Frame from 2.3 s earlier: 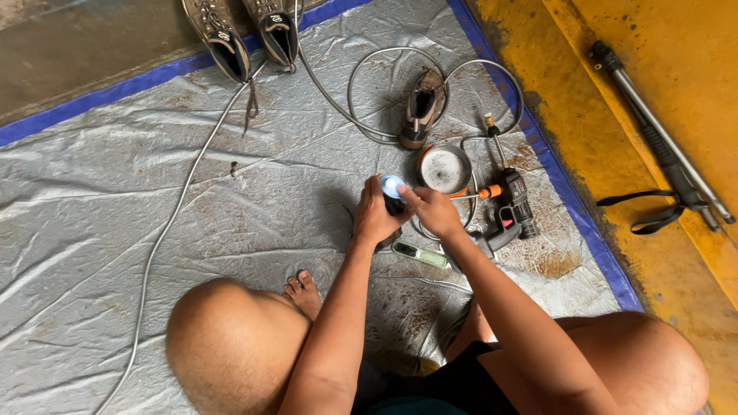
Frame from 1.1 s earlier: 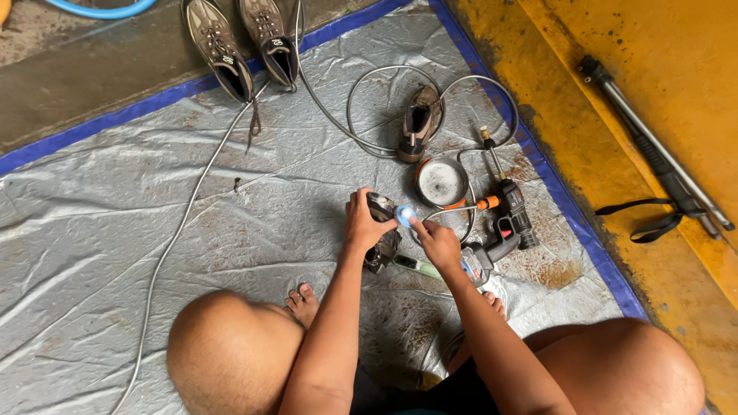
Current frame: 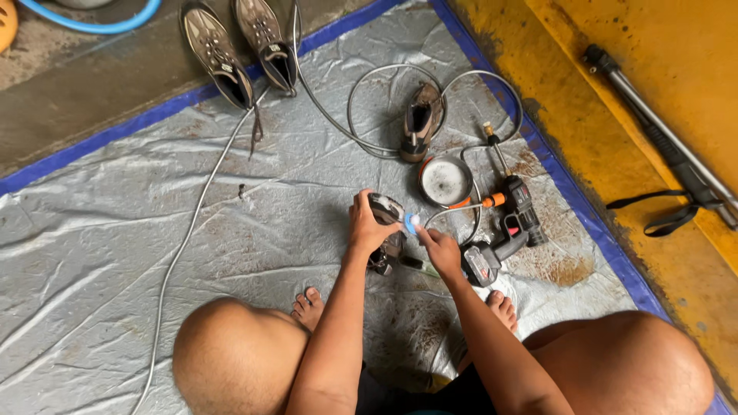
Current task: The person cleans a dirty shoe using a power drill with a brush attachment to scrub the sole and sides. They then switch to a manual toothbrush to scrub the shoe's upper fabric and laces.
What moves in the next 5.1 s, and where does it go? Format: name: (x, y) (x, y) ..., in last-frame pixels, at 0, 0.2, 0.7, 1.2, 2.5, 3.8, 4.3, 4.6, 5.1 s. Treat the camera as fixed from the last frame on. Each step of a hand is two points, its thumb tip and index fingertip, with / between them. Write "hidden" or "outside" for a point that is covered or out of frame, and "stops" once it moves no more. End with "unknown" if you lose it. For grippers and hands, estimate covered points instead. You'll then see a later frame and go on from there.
light blue scrub brush: (436, 244) (425, 234) (428, 232) (435, 239) (432, 230) (437, 245) (439, 244) (438, 227) (443, 175)
left hand: (401, 227)/(372, 191) (403, 229)/(377, 194) (402, 228)/(374, 193) (401, 228)/(373, 193) (407, 225)/(385, 200) (400, 229)/(379, 197) (407, 231)/(380, 192) (416, 222)/(384, 193) (424, 243)/(399, 203)
right hand: (416, 225)/(418, 244) (403, 218)/(408, 233) (406, 216)/(415, 231) (412, 223)/(423, 236) (400, 216)/(423, 228) (414, 230)/(424, 242) (423, 227)/(429, 247) (419, 209)/(420, 225) (399, 200)/(430, 189)

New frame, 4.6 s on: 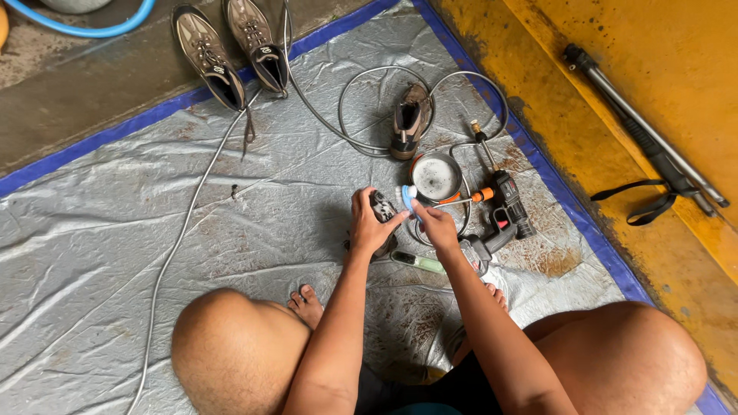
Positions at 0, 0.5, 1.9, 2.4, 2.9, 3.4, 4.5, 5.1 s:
light blue scrub brush: (429, 220) (432, 167) (424, 205) (422, 213) (430, 226) (422, 233) (428, 225) (416, 221)
left hand: (407, 215)/(375, 187) (416, 235)/(391, 198) (395, 230)/(386, 218) (394, 229)/(387, 214) (367, 202)/(383, 210) (368, 205)/(379, 212) (370, 199)/(385, 206) (368, 196)/(383, 198)
right hand: (410, 203)/(412, 219) (390, 193)/(420, 182) (384, 198)/(409, 212) (389, 202)/(411, 219) (401, 210)/(419, 233) (398, 213)/(408, 239) (401, 208)/(413, 228) (395, 202)/(404, 228)

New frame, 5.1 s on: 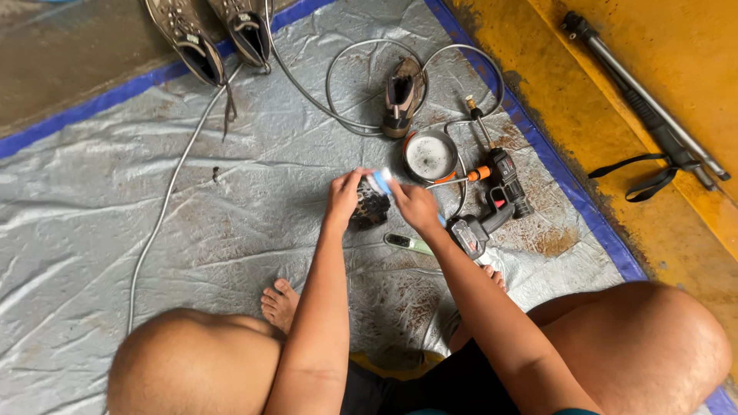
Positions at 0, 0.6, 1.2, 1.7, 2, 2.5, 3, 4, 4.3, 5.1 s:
light blue scrub brush: (409, 199) (432, 179) (420, 163) (418, 167) (425, 163) (414, 181) (416, 175) (400, 177) (404, 179) (428, 165)
left hand: (359, 172)/(375, 175) (369, 167)/(383, 162) (375, 178)/(393, 170) (378, 171)/(388, 162) (379, 163)/(383, 149) (371, 161)/(380, 152) (371, 166)/(383, 159) (369, 168)/(382, 162) stops
right hand: (388, 179)/(397, 208) (395, 169)/(421, 180) (371, 189)/(404, 178) (375, 195)/(399, 175) (380, 183)/(402, 171) (377, 202)/(395, 185) (381, 196)/(400, 180) (371, 199)/(389, 180) (376, 205)/(391, 186) (391, 177)/(418, 169)

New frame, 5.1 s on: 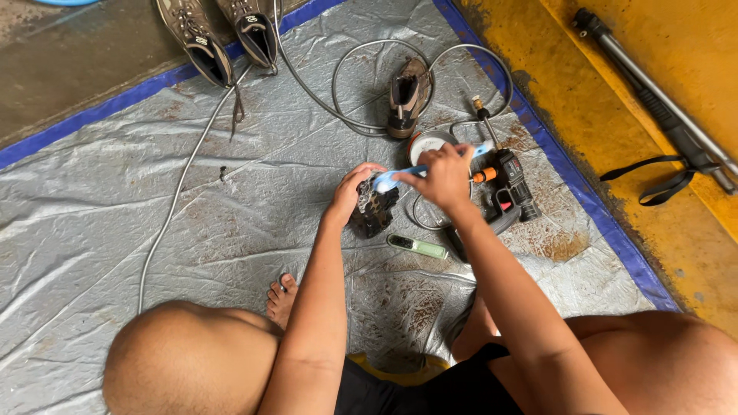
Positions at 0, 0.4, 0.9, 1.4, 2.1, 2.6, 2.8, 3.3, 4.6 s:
light blue scrub brush: (431, 166) (428, 170) (423, 175) (440, 163) (417, 187) (429, 182) (425, 185) (435, 176) (432, 191)
right hand: (394, 177)/(422, 169) (389, 181)/(417, 173) (388, 194)/(412, 180) (402, 174)/(431, 165) (385, 206)/(408, 193) (394, 193)/(419, 183) (390, 199)/(414, 187) (394, 186)/(417, 179) (403, 189)/(418, 187)

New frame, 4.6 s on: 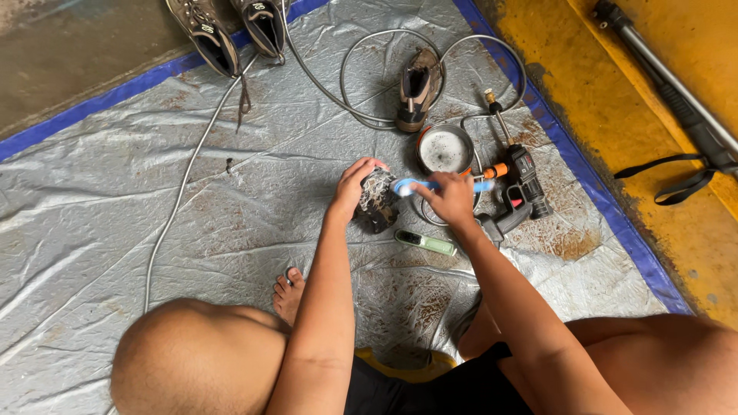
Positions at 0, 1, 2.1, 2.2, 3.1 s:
light blue scrub brush: (442, 187) (388, 225) (390, 216) (398, 209) (398, 217)
left hand: (374, 160)/(384, 163) (373, 158)/(379, 153) (363, 160)/(374, 159) (367, 160)/(377, 159) (361, 158)/(369, 154)
right hand: (412, 185)/(428, 183) (377, 212)/(385, 188) (378, 201)/(380, 182) (388, 190)/(390, 173) (380, 203)/(378, 187)

